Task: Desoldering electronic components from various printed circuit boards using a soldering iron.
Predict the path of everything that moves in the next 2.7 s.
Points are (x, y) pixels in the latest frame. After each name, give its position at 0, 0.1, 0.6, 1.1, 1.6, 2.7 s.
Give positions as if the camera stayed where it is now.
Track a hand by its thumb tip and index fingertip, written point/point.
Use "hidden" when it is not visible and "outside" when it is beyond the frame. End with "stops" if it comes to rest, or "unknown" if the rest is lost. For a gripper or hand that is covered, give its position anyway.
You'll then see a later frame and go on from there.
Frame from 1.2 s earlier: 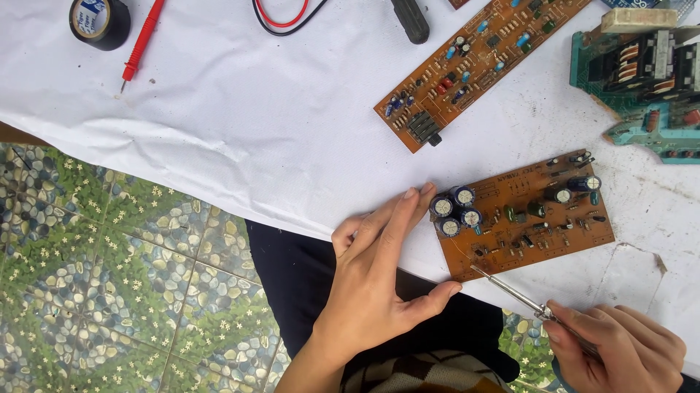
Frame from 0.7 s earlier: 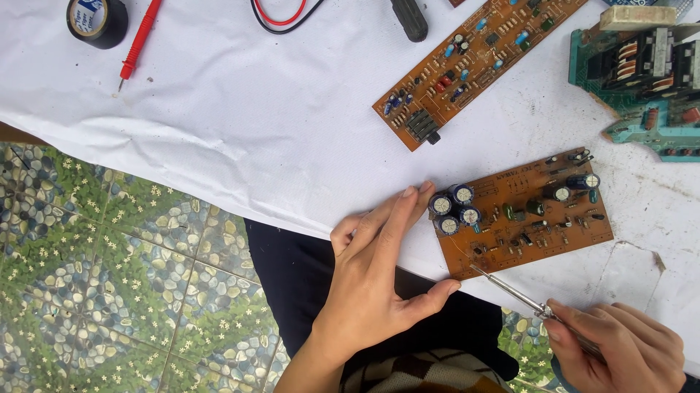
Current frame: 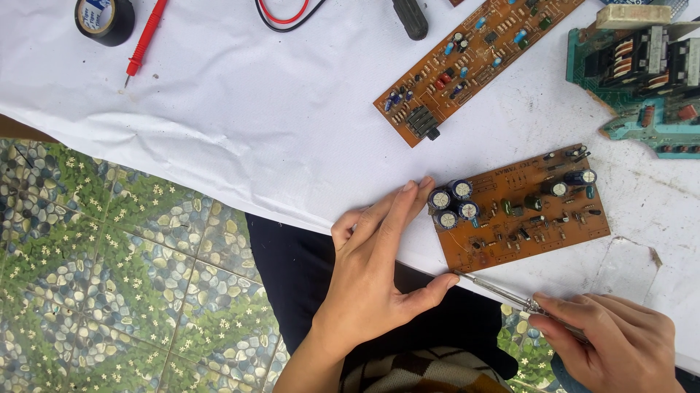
soldering iron: (533, 307) (532, 306) (536, 304) (538, 304) (544, 303) (587, 295)
left hand: (458, 275)/(410, 186) (461, 275)/(410, 185) (457, 275)/(408, 184) (459, 275)/(409, 185) (461, 276)/(412, 183) (408, 298)/(373, 229)
right hand: (532, 324)/(549, 309) (533, 321)/(553, 310) (535, 312)/(559, 313) (536, 315)/(561, 314) (542, 312)/(569, 314) (593, 302)/(621, 294)

